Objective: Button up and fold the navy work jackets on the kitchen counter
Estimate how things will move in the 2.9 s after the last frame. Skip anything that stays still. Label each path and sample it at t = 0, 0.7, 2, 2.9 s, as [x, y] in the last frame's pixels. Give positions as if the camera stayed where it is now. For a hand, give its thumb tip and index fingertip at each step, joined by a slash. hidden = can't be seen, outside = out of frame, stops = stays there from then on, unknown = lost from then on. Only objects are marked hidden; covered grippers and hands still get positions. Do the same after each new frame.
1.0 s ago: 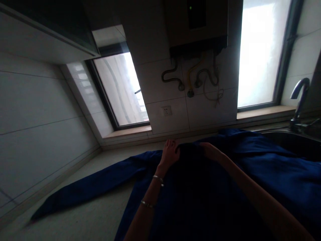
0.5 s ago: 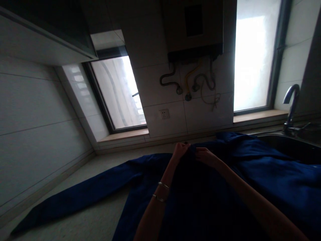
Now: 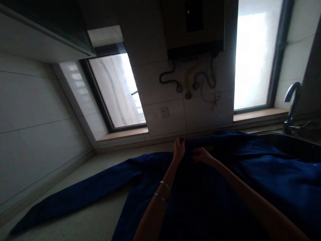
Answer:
navy work jacket with yellow-green stripes: [190, 197] [190, 199] [188, 194] [187, 190]
left hand: [184, 139]/[185, 142] [190, 144]/[190, 146] [170, 133]/[171, 134] [177, 136]/[177, 136]
right hand: [192, 158]/[192, 156] [193, 151]/[194, 150] unknown

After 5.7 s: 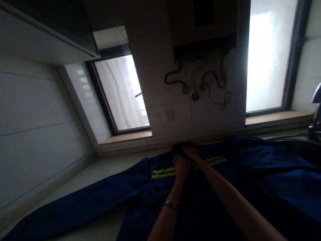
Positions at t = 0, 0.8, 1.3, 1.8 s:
left hand: [187, 161]/[181, 156] [192, 163]/[189, 157] stops
right hand: [184, 147]/[187, 146] [192, 147]/[193, 145] [200, 149]/[199, 146] unknown

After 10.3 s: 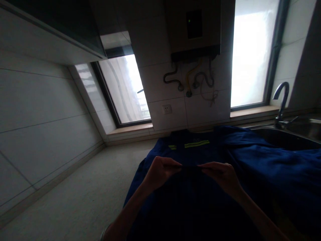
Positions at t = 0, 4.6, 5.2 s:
navy work jacket with yellow-green stripes: [190, 185] [182, 184] [179, 185]
left hand: [181, 171]/[182, 168] [57, 208]/[55, 209] [84, 180]/[86, 178]
right hand: [202, 170]/[199, 167] [195, 174]/[188, 166] [195, 164]/[189, 162]

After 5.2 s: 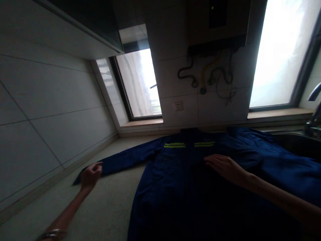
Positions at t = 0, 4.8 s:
navy work jacket with yellow-green stripes: [191, 184] [199, 178]
left hand: [101, 166]/[103, 164] [191, 161]/[187, 164]
right hand: [209, 166]/[203, 163] [224, 182]/[211, 176]

